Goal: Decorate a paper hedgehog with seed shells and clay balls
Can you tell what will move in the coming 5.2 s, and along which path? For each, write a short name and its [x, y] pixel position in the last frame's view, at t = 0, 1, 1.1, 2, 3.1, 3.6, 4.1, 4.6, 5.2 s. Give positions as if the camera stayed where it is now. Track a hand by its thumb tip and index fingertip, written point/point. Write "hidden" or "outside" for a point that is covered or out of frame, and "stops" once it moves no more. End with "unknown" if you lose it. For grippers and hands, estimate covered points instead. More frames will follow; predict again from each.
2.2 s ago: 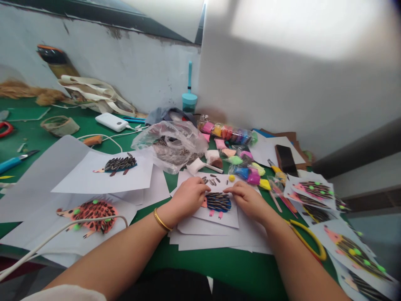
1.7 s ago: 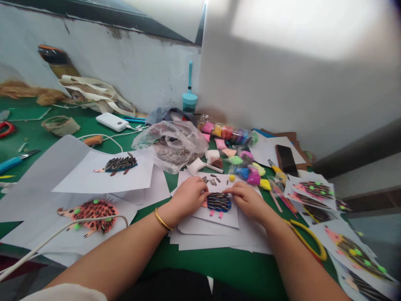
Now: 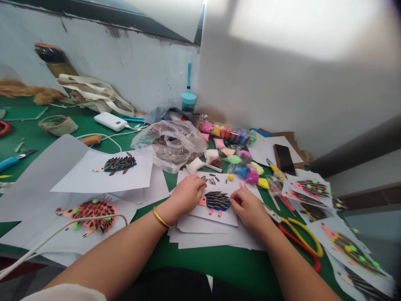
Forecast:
dark sunflower seed shell: [211, 181] [211, 181] [211, 181] [236, 194] [231, 201] [230, 201] [230, 202] hidden hidden
right hand: [232, 200]/[232, 203] [234, 193]/[231, 195] [227, 191]/[224, 193] [238, 192]/[235, 189] [234, 201]/[233, 205] [233, 203]/[232, 206] [233, 204]/[231, 205] [227, 182]/[222, 183] [217, 170]/[216, 171]

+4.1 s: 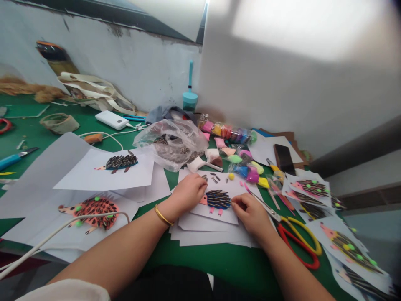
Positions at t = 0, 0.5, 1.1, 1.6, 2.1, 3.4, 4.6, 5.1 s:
dark sunflower seed shell: [213, 174] [213, 174] [215, 171] [237, 205] [232, 206] [231, 206] hidden hidden
dark sunflower seed shell: [218, 178] [218, 178] [218, 178] [218, 178] [218, 178] [218, 178] [216, 174] [237, 197]
right hand: [233, 203]/[232, 204] [227, 181]/[223, 182] [218, 169]/[217, 170] [241, 205]/[237, 202] [237, 207]/[234, 208] [236, 207]/[234, 209] [217, 175]/[214, 173] [239, 198]/[238, 199]

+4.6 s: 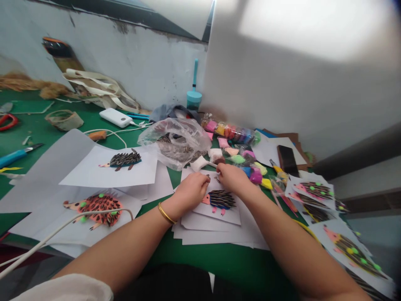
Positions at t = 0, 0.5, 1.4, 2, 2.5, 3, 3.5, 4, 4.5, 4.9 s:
dark sunflower seed shell: [219, 174] [240, 197] [228, 206] [226, 206] [225, 207] hidden hidden hidden hidden hidden
dark sunflower seed shell: [218, 180] [218, 180] [218, 180] [218, 180] [218, 180] [218, 180] [219, 176] [240, 192] [239, 197] [235, 194]
right hand: [219, 175]/[217, 173] [242, 198]/[241, 199] [232, 205]/[229, 206] [229, 206]/[228, 207] [229, 206]/[227, 208] [236, 194]/[233, 194] [222, 177]/[217, 174] [243, 192]/[240, 192] [244, 196]/[241, 198] [238, 194]/[236, 197]

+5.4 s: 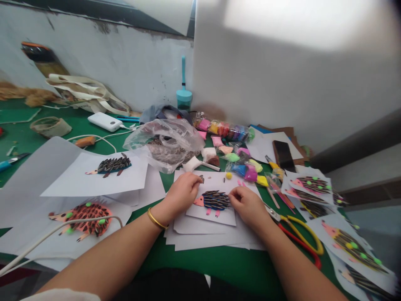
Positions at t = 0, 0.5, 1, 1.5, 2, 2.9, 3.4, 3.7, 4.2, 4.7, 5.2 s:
yellow clay lump: [229, 176] [229, 176] [229, 176] [229, 176] [229, 176] [227, 175] [211, 182] [205, 181] [204, 188] stops
left hand: [197, 183]/[202, 184] [197, 183]/[202, 184] [197, 183]/[202, 184] [197, 183]/[202, 185] [197, 184]/[202, 184] [198, 183]/[204, 183] [210, 190]/[210, 176] [208, 184]/[209, 184] [214, 192]/[211, 194] [213, 190]/[209, 195] [214, 193]/[209, 197]
right hand: [231, 196]/[230, 199] [231, 197]/[229, 199] [231, 196]/[227, 197] [230, 196]/[226, 197] [230, 196]/[225, 197] [230, 178]/[226, 174] [211, 183]/[213, 181] [210, 189]/[205, 181] [212, 192]/[206, 191] [213, 193]/[209, 191] [213, 195]/[206, 192]

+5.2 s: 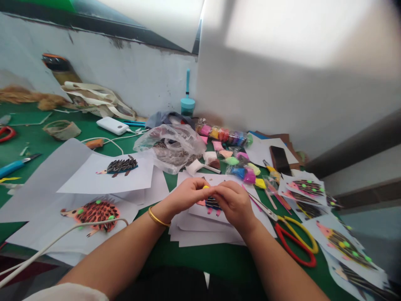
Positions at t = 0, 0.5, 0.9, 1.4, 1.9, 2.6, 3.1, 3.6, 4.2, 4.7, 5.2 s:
yellow clay lump: [206, 187] [205, 190] [229, 175] [237, 170] [230, 173] [210, 184] [210, 191] [204, 187] [201, 166] [206, 174] [198, 173]
left hand: [217, 191]/[212, 196] [216, 195]/[210, 198] [197, 189]/[197, 189] [191, 198]/[195, 199] [192, 200]/[195, 200] [218, 188]/[214, 186] [218, 193]/[215, 194] [217, 189]/[214, 191] [182, 157]/[204, 158] [185, 161]/[208, 165] [181, 163]/[204, 165]
right hand: [215, 194]/[209, 191] [215, 196]/[209, 195] [234, 180]/[232, 180] [241, 173]/[240, 174] [232, 175]/[233, 176] [217, 190]/[217, 184] [219, 194]/[217, 196] [229, 188]/[229, 192] [204, 216]/[199, 189] [196, 223]/[195, 188] [194, 221]/[191, 195]

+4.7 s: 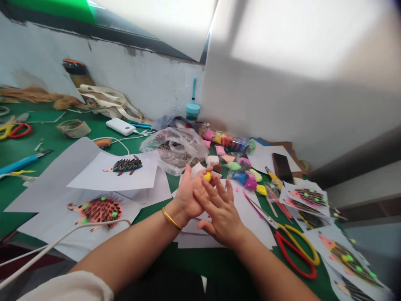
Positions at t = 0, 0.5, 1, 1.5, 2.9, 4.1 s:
yellow clay lump: [207, 176] [201, 175] [200, 177] [202, 178] [190, 172] [191, 173]
small yellow clay ball: hidden hidden [197, 198] [197, 198] [213, 200] [213, 200]
left hand: [188, 163]/[210, 168] [184, 165]/[206, 168] [185, 165]/[205, 168] [186, 166]/[206, 169] [179, 162]/[194, 164] [180, 162]/[194, 165]
right hand: [196, 224]/[197, 190] [194, 222]/[192, 197] [199, 215]/[195, 197] [202, 207]/[196, 198] [215, 199]/[213, 198] [215, 200]/[214, 200]

